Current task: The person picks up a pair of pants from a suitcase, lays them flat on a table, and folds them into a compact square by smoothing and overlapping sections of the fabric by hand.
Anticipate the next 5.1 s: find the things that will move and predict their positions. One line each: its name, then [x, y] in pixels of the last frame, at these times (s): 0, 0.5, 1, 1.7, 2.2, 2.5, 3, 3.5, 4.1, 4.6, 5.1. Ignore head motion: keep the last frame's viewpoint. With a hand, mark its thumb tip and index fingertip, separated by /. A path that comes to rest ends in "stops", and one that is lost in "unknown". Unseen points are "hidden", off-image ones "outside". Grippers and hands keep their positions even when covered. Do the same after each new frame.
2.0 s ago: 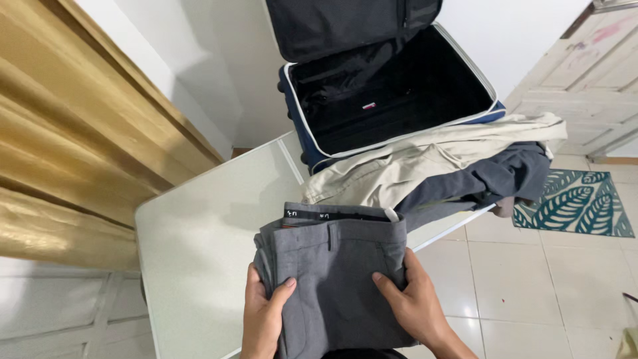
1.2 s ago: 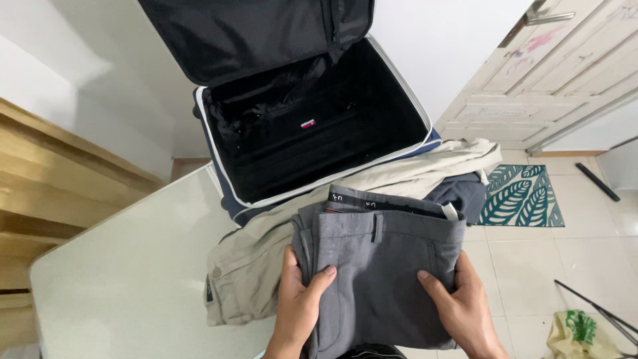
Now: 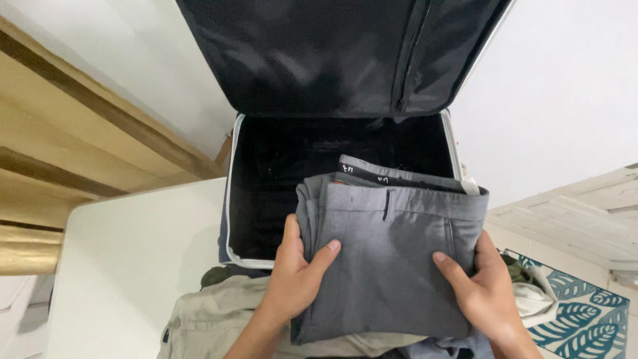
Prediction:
folded gray pants: [387, 254] [374, 206] [374, 193] [372, 182] [378, 179] [380, 180] [382, 166] [385, 155] stops
beige khaki pants: [299, 347] [299, 347] [299, 347] [299, 347] [299, 347] [299, 347] [299, 347] [299, 347] [363, 254] [388, 272] [349, 268]
left hand: [337, 240]/[324, 217] [342, 188]/[330, 174] [348, 178]/[331, 167] [347, 164]/[336, 160] [350, 162]/[339, 152] [354, 165]/[338, 153] [364, 182]/[355, 150] [357, 273]/[346, 228] [295, 272]/[307, 243] [340, 273]/[331, 255] [245, 268]/[238, 238]
right hand: [440, 255]/[453, 230] [405, 203]/[423, 189] [405, 190]/[426, 173] [401, 176]/[423, 150] [408, 173]/[422, 142] [402, 181]/[413, 151] [389, 177]/[400, 156] [401, 291]/[393, 242] [416, 251]/[411, 231] [432, 255]/[428, 213] [501, 242]/[510, 220]

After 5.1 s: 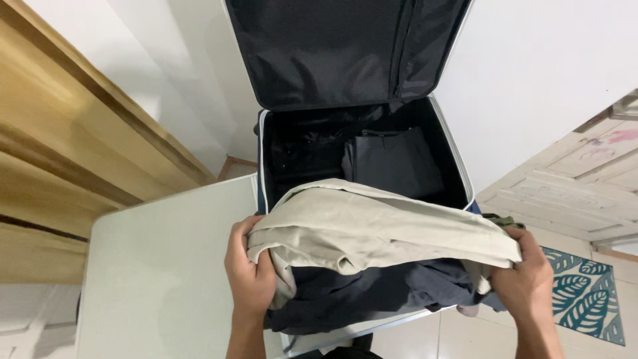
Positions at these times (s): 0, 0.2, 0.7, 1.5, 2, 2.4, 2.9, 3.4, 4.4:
beige khaki pants: [374, 227] [367, 216] [309, 200] [266, 214] [190, 227] [129, 239] [107, 241] [128, 249] [135, 264]
left hand: [261, 246]/[260, 216] [252, 242]/[247, 211] [247, 245]/[240, 216] [217, 249]/[212, 220] [156, 262]/[156, 233] [111, 262]/[110, 237] [104, 245]/[100, 227] [116, 252]/[114, 226] [123, 240]/[113, 222]
right hand: [497, 250]/[507, 232] [474, 276]/[511, 227] [369, 260]/[390, 213] [328, 270]/[346, 215] [245, 273]/[267, 221] [163, 282]/[185, 231] [124, 247]/[136, 213] [141, 225]/[151, 198] [146, 246]/[142, 222]

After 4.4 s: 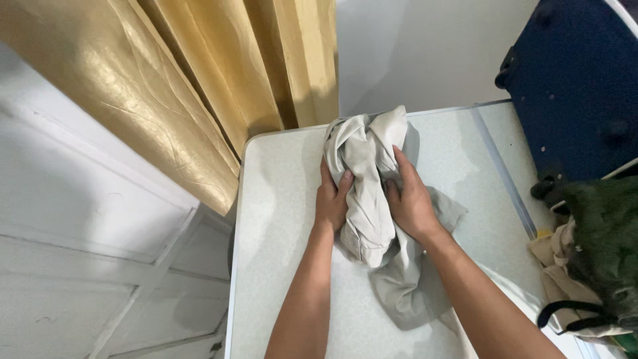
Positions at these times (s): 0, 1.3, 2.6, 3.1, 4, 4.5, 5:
beige khaki pants: [379, 204] [395, 216] [361, 239] [376, 273] [372, 262] [367, 258] [378, 248]
left hand: [349, 171]/[325, 148] [312, 303]/[311, 254] [266, 254]/[270, 239] [184, 223]/[213, 218] [281, 296]/[277, 284] [294, 207]/[292, 183] [286, 199]/[282, 175]
right hand: [390, 184]/[397, 146] [387, 266]/[354, 230] [447, 236]/[444, 217] [538, 156]/[530, 145] [444, 229]/[450, 200] [459, 311]/[469, 247] [541, 310]/[544, 299]

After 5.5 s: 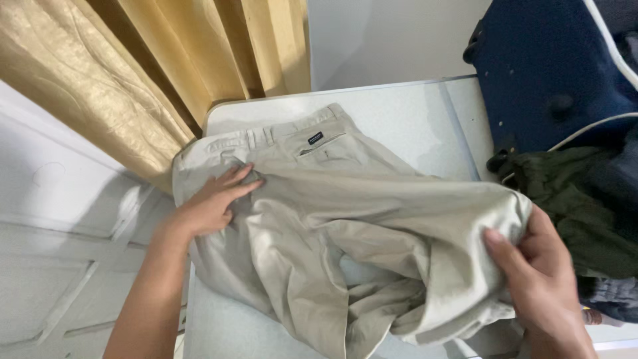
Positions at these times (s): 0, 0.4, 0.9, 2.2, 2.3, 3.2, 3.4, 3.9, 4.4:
beige khaki pants: [339, 234] [326, 232] [331, 231] [361, 252] [387, 241] [346, 231] [344, 240] [339, 247] [351, 240]
left hand: [228, 210]/[266, 183] [314, 160]/[326, 150] [326, 144]/[325, 117] [553, 275]/[603, 248] outside outside outside [298, 266]/[298, 251] [269, 232]/[260, 201]
right hand: [493, 231]/[495, 205] [431, 266]/[455, 212] [509, 350]/[524, 280] outside/[626, 323] outside outside outside outside/[451, 353] outside

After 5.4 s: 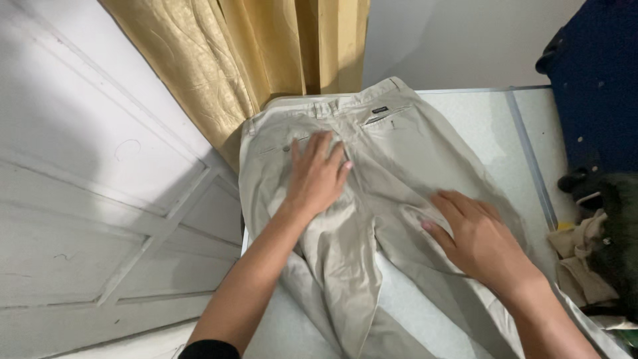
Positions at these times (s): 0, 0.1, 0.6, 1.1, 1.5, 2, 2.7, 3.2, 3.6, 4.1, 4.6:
left hand: [352, 165]/[342, 143] [368, 170]/[365, 138] [374, 189]/[370, 155] [369, 173]/[345, 135] [362, 173]/[346, 137] [366, 178]/[358, 140] [369, 175]/[359, 140] [368, 176]/[358, 141] [363, 170]/[355, 141] [361, 164]/[352, 136] [355, 162]/[353, 137]
right hand: [423, 223]/[430, 192] [404, 210]/[401, 177] [388, 174]/[381, 146] [434, 146]/[456, 123] [379, 192]/[370, 164] [376, 192]/[366, 162] [399, 169]/[402, 136] [385, 186]/[379, 154] [393, 164]/[399, 127] [447, 133]/[476, 115] [432, 142]/[448, 119]

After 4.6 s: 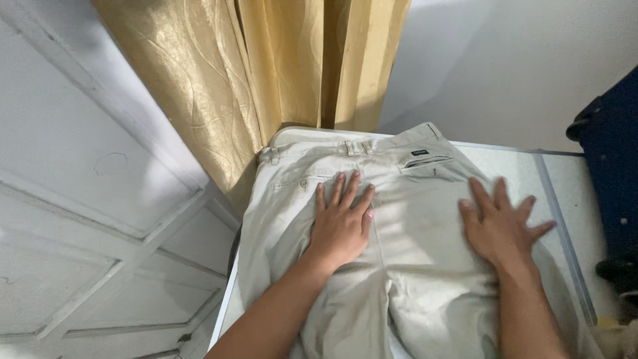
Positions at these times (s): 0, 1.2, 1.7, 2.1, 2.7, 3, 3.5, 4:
left hand: [371, 215]/[372, 186] [368, 213]/[372, 185] [363, 199]/[360, 182] [265, 187]/[249, 174] [314, 218]/[307, 194] [285, 234]/[286, 196] [302, 197]/[315, 171] [321, 184]/[322, 156]
right hand: [459, 204]/[478, 181] [448, 204]/[466, 181] [400, 223]/[403, 188] [388, 236]/[382, 205] [380, 261]/[367, 245] stops

